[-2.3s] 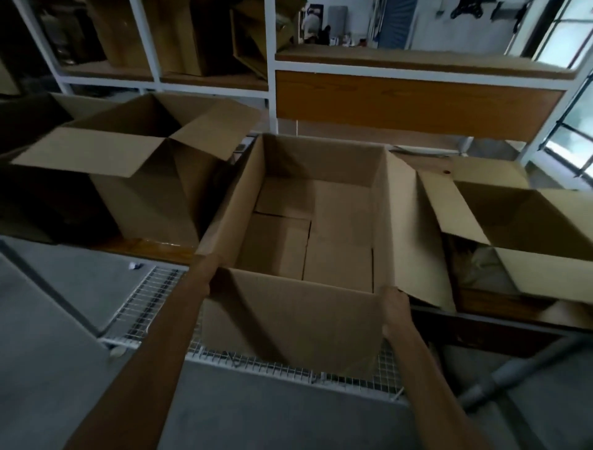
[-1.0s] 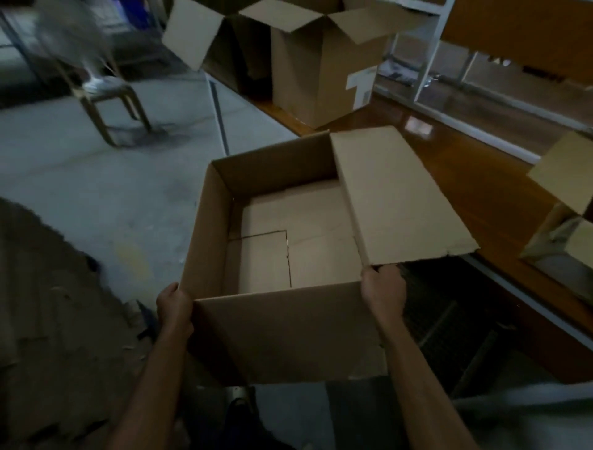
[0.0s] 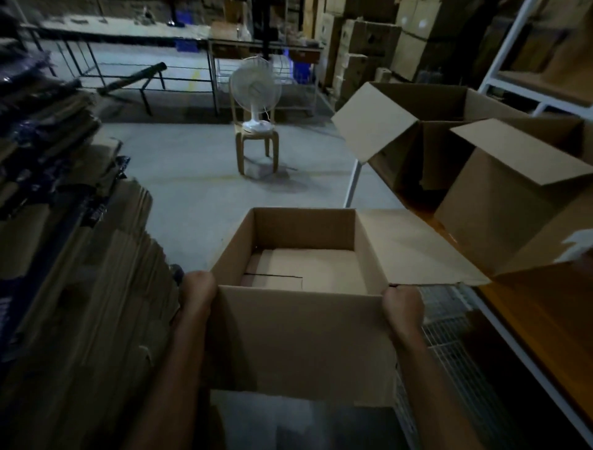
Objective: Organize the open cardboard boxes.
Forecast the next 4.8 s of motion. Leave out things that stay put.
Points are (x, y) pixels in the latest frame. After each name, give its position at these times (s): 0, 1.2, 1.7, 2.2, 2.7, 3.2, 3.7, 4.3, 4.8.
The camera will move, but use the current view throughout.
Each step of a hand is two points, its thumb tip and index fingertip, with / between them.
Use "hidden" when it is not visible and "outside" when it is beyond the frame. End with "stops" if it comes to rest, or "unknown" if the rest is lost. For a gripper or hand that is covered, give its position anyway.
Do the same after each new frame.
wide shallow cardboard box: (304, 292) (239, 111) (269, 37) (345, 18) (390, 33) (399, 64) (398, 72) (396, 57) (387, 60)
left hand: (204, 275)/(206, 277) (182, 92)/(187, 97) (221, 27)/(224, 26) (305, 9)/(311, 4) (368, 17)/(374, 12) (374, 49)/(381, 50) (373, 57)/(381, 52) (374, 38)/(383, 29) (372, 33)/(381, 30)
right hand: (392, 291)/(386, 299) (290, 115)/(286, 119) (313, 52)/(308, 54) (379, 36)/(371, 35) (417, 48)/(410, 45) (429, 75)/(432, 83) (425, 91)/(422, 95) (427, 68)/(425, 73) (427, 62)/(421, 63)

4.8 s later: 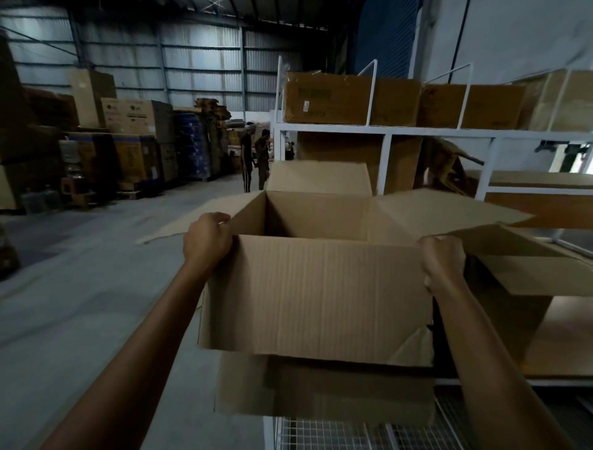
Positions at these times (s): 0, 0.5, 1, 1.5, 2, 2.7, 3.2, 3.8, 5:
wide shallow cardboard box: (320, 255) (328, 244) (325, 242) (317, 265) (316, 281) (313, 262) (312, 265) (312, 261) (291, 238)
left hand: (219, 223)/(224, 212) (230, 218)/(236, 215) (234, 219)/(238, 214) (241, 251)/(245, 250) (258, 268)/(250, 275) (296, 286)/(284, 284) (293, 287)/(283, 275) (272, 284)/(222, 265) (520, 394)/(476, 346)
right hand: (428, 242)/(422, 246) (437, 231)/(427, 238) (421, 229)/(411, 235) (395, 254)/(389, 256) (381, 275)/(384, 279) (338, 284)/(333, 290) (341, 292)/(346, 297) (343, 305)/(370, 285) (568, 405)/(580, 383)

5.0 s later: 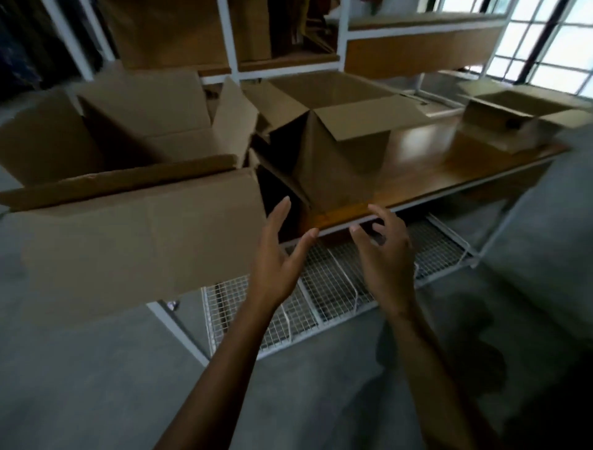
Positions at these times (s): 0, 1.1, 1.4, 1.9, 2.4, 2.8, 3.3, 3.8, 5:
small cardboard box: (514, 113) (514, 113) (514, 113) (514, 113) (514, 113) (521, 124) (511, 124) (476, 131) (422, 130)
left hand: (314, 227)/(288, 197) (513, 170)/(519, 158) (544, 145)/(548, 139) (567, 109)/(569, 102) (542, 102)/(535, 101) (519, 115)/(489, 120) (520, 115)/(495, 123) (495, 123)/(473, 130) (446, 75)/(438, 77)
right hand: (355, 224)/(368, 202) (569, 173)/(580, 168) outside outside outside (575, 108)/(574, 112) (568, 107)/(569, 110) (535, 108)/(534, 112) (464, 94)/(450, 92)

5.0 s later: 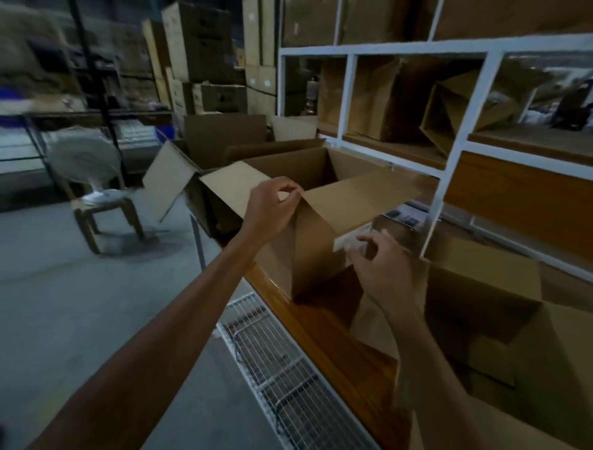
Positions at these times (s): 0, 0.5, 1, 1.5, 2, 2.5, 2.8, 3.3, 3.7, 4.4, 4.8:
tall cardboard box with white label: (310, 213) (305, 211) (300, 215) (302, 211) (278, 127) (196, 30) (189, 47) (220, 106) (235, 144) (223, 143) (216, 140)
left hand: (299, 188)/(301, 187) (260, 152)/(260, 155) (256, 164)/(253, 169) (239, 152)/(243, 155) (182, 63)/(197, 54) outside (114, 28)/(114, 8) (166, 85)/(171, 77) (193, 118)/(201, 119) (188, 121)/(194, 125) (179, 127)/(195, 124)
right hand: (346, 243)/(354, 234) (293, 183)/(291, 178) (293, 201)/(295, 191) (285, 219)/(320, 200) (233, 131)/(266, 90) (156, 45)/outside (156, 57)/(166, 25) (195, 96)/(202, 75) (214, 131)/(230, 126) (196, 140)/(205, 137) (194, 148)/(204, 132)

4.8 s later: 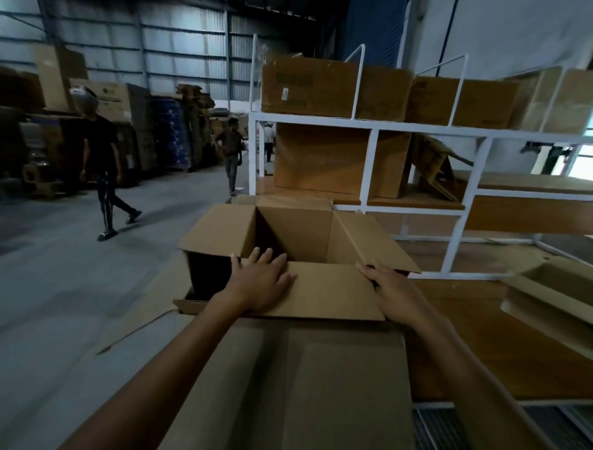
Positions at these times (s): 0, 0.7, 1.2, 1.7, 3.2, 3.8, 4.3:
small cardboard box: (556, 302) (556, 302) (556, 302) (556, 302) (576, 325) outside (481, 206)
left hand: (294, 270)/(286, 252) (506, 389)/(478, 350) outside outside outside/(586, 324) outside (581, 234)/(544, 237)
right hand: (371, 290)/(358, 259) (538, 410)/(553, 371) outside outside outside outside outside

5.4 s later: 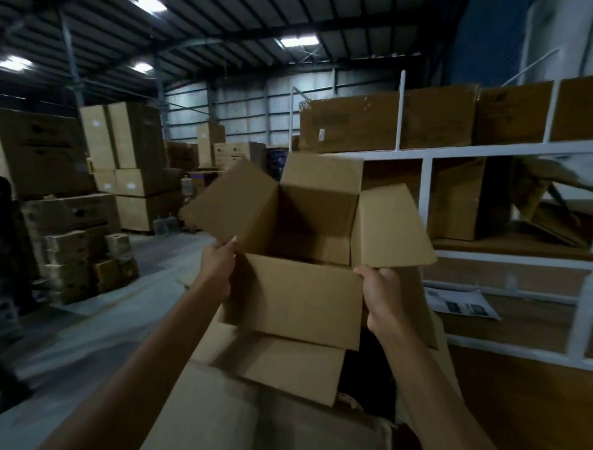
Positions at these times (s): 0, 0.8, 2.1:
small cardboard box: (306, 251) (290, 280) (303, 292)
left hand: (235, 237)/(241, 241) (227, 272)/(232, 279) (292, 296)/(292, 300)
right hand: (355, 267)/(357, 272) (335, 292)/(332, 298) (308, 313)/(308, 308)

